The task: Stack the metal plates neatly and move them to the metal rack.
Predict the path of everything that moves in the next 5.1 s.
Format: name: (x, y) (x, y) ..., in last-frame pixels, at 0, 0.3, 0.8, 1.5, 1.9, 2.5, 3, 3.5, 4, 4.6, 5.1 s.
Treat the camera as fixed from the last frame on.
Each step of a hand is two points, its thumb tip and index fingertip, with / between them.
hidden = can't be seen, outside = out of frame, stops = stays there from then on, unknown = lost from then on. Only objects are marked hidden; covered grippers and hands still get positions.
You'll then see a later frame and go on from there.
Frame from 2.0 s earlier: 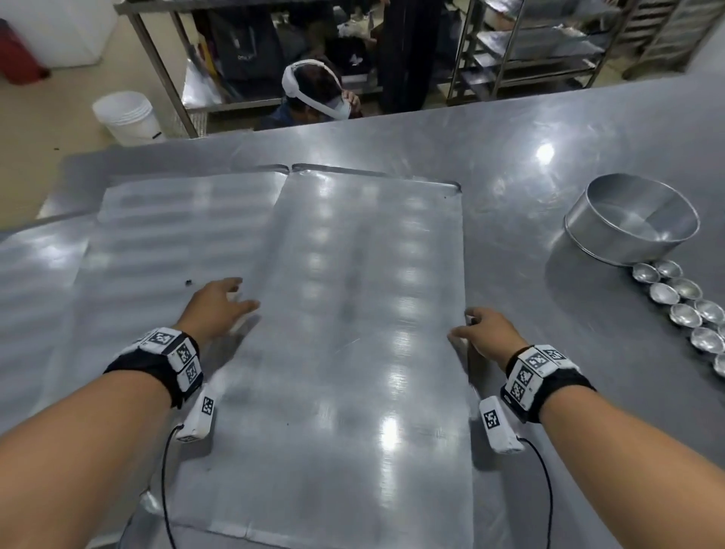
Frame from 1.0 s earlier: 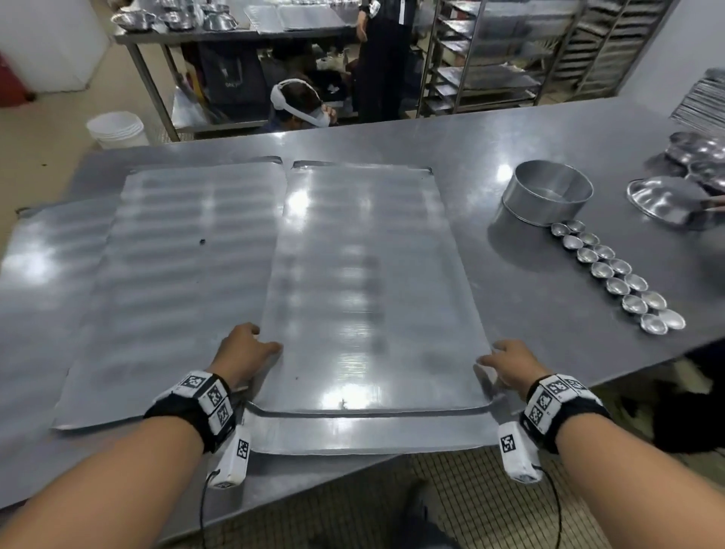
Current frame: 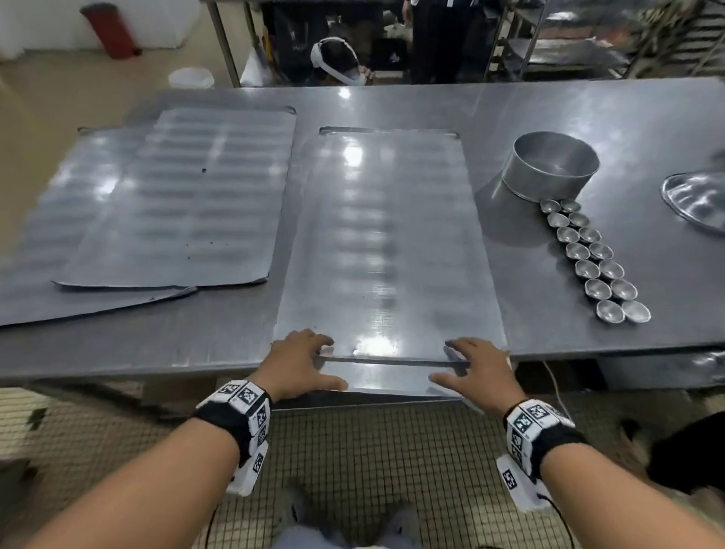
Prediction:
flat metal baking sheet: (390, 232) (387, 242) (390, 253) (392, 258) (388, 268) (381, 288) (397, 294) (408, 315) (405, 315) (419, 313) (299, 195)
left hand: (349, 383)/(334, 344) (344, 394)/(330, 361) (342, 393)/(327, 361) (296, 368)/(277, 355) (302, 395)/(278, 346) (286, 410)/(272, 355) (301, 386)/(274, 357) (324, 417)/(302, 408) (310, 393)/(296, 399) (304, 385)/(289, 383) (138, 333)/(118, 335)
right hand: (430, 375)/(446, 342) (426, 393)/(442, 358) (430, 392)/(444, 369) (485, 368)/(507, 352) (484, 390)/(497, 368) (482, 432)/(499, 395) (497, 368)/(501, 369) (518, 391)/(521, 382) (516, 376)/(519, 377) (543, 356)/(542, 362) (478, 245)/(476, 245)

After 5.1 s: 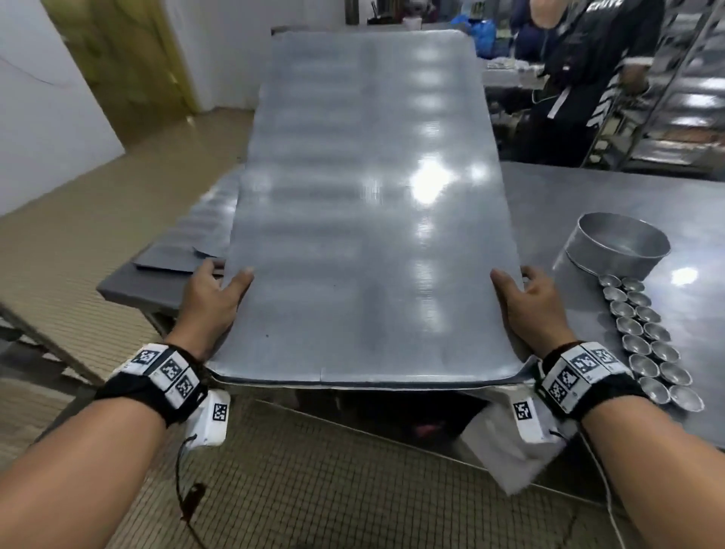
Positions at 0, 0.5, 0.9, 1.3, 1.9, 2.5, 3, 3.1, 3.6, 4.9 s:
flat metal baking sheet: (372, 204) (152, 115) outside outside outside outside outside outside outside outside
left hand: (252, 267)/(239, 268) outside outside outside outside outside outside outside outside outside
right hand: (495, 265)/(502, 275) (295, 170)/(305, 177) (174, 142)/(193, 141) (118, 168)/(138, 175) (24, 257)/(62, 263) outside/(39, 281) outside/(11, 279) outside/(11, 281) outside outside

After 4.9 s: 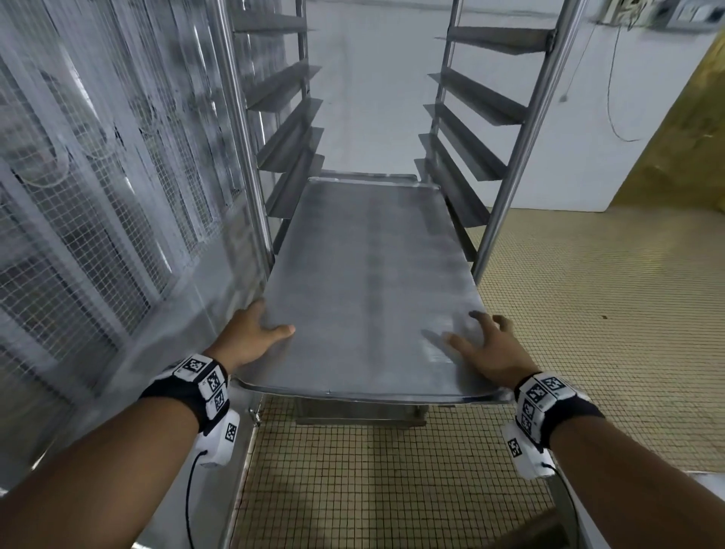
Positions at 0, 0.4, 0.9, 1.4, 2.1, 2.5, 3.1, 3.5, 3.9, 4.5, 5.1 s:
flat metal baking sheet: (373, 277) (376, 276) (375, 276) (374, 249) (370, 212) (372, 202) (371, 196) (383, 204) (383, 204) hidden hidden
left hand: (296, 326)/(273, 309) (316, 400)/(296, 335) (349, 403)/(336, 340) (361, 342)/(352, 316) (359, 279)/(355, 268) (362, 264)/(356, 252) (361, 254)/(355, 243) (378, 291)/(371, 259) (525, 402)/(529, 380) outside outside
right hand: (445, 332)/(473, 313) (445, 416)/(451, 348) (412, 402)/(419, 353) (404, 346)/(411, 338) (398, 282)/(399, 275) (400, 264)/(402, 256) (397, 256)/(399, 249) (427, 304)/(431, 305) (583, 443)/(591, 471) outside outside

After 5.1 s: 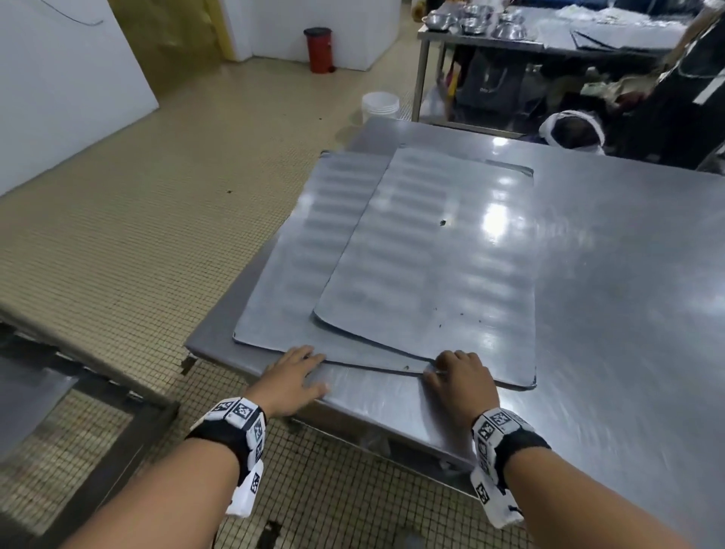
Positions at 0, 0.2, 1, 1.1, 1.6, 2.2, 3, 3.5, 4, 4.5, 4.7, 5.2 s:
metal baking sheet with dark spot: (442, 255) (453, 272) (487, 312) (496, 308) (509, 306) (436, 309) (431, 305) (423, 305) (416, 305) (415, 307) (412, 293) (412, 293)
flat metal baking sheet: (317, 249) (321, 269) (342, 301) (346, 300) (360, 304) (318, 344) (320, 332) hidden hidden hidden hidden (407, 456)
left hand: (330, 382)/(324, 348) (317, 387)/(312, 362) (286, 407)/(273, 382) (302, 415)/(283, 387) (325, 425)/(303, 396) (295, 408)/(299, 395) (338, 405)/(302, 368) (340, 409)/(308, 371) (318, 390)/(289, 388) (318, 379)/(289, 381) (319, 375)/(292, 379) (315, 363)/(293, 374)
right hand: (427, 368)/(434, 365) (438, 405)/(455, 404) (438, 454)/(446, 443) (443, 450)/(450, 437) (402, 412)/(400, 407) (333, 452)/(331, 443) (542, 435)/(579, 416) (539, 420)/(547, 408) (526, 403)/(546, 394) (518, 399)/(540, 385) (517, 385)/(540, 368) (515, 374)/(532, 369)

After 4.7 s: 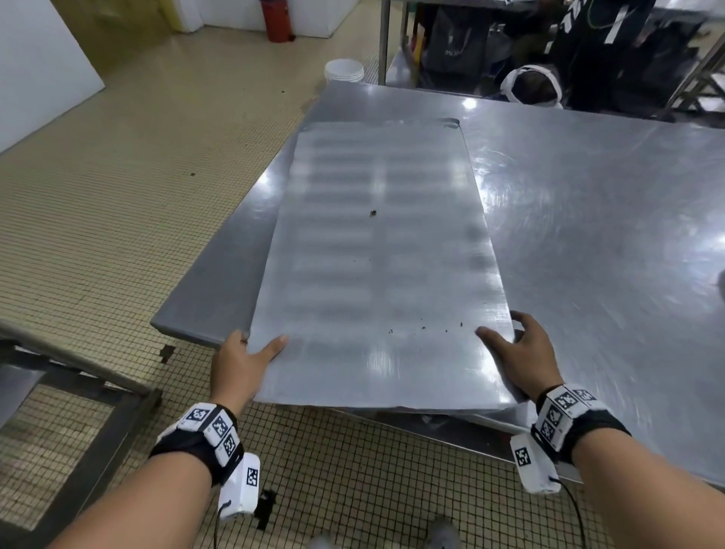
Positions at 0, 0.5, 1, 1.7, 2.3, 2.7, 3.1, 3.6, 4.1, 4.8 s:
metal baking sheet with dark spot: (379, 254) (380, 254) (382, 257) (425, 279) (417, 314) (422, 316) (466, 338) (496, 350) (512, 356) (501, 341)
flat metal baking sheet: hidden (379, 405) (379, 405) (415, 427) hidden hidden hidden hidden hidden hidden
left hand: (287, 338)/(261, 345) (284, 327)/(263, 341) (278, 363)/(280, 347) (370, 433)/(350, 359) (320, 414)/(297, 379) (324, 410)/(306, 389) (360, 441)/(327, 398) (392, 411)/(373, 409) (395, 414)/(374, 402) (358, 411)/(340, 409)
right hand: (479, 328)/(502, 312) (479, 321)/(496, 316) (494, 360)/(512, 347) (478, 446)/(502, 405) (517, 448)/(545, 431) (527, 465)/(563, 444) (567, 526)/(599, 497) (624, 471)/(628, 474) (645, 463)/(652, 454) (656, 392)/(649, 380)

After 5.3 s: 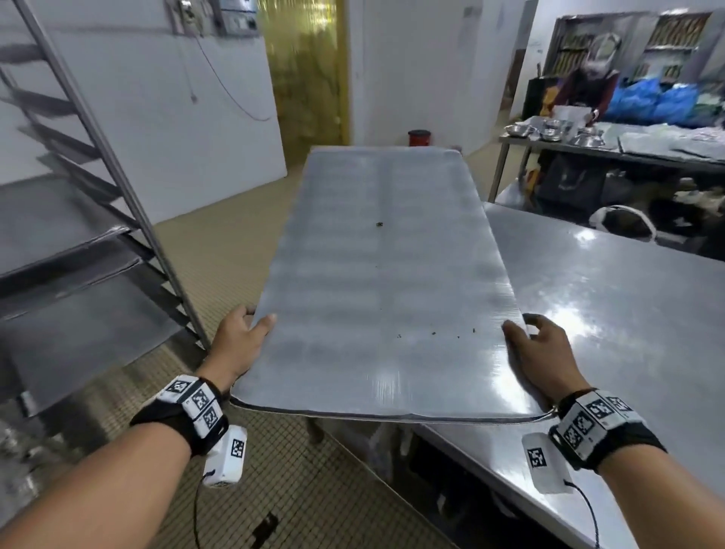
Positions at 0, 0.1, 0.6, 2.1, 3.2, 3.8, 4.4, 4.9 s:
metal baking sheet with dark spot: (385, 268) (374, 252) (322, 196) (89, 327) (27, 278) (12, 243) (0, 237) outside
left hand: (275, 315)/(269, 314) (259, 302)/(253, 305) (180, 299)/(175, 301) outside outside outside outside outside
right hand: (510, 324)/(516, 321) (498, 306)/(500, 305) (459, 229)/(457, 226) (255, 280)/(263, 287) (164, 264)/(183, 268) (135, 232)/(156, 235) (107, 211)/(117, 202) (34, 288)/(47, 268)

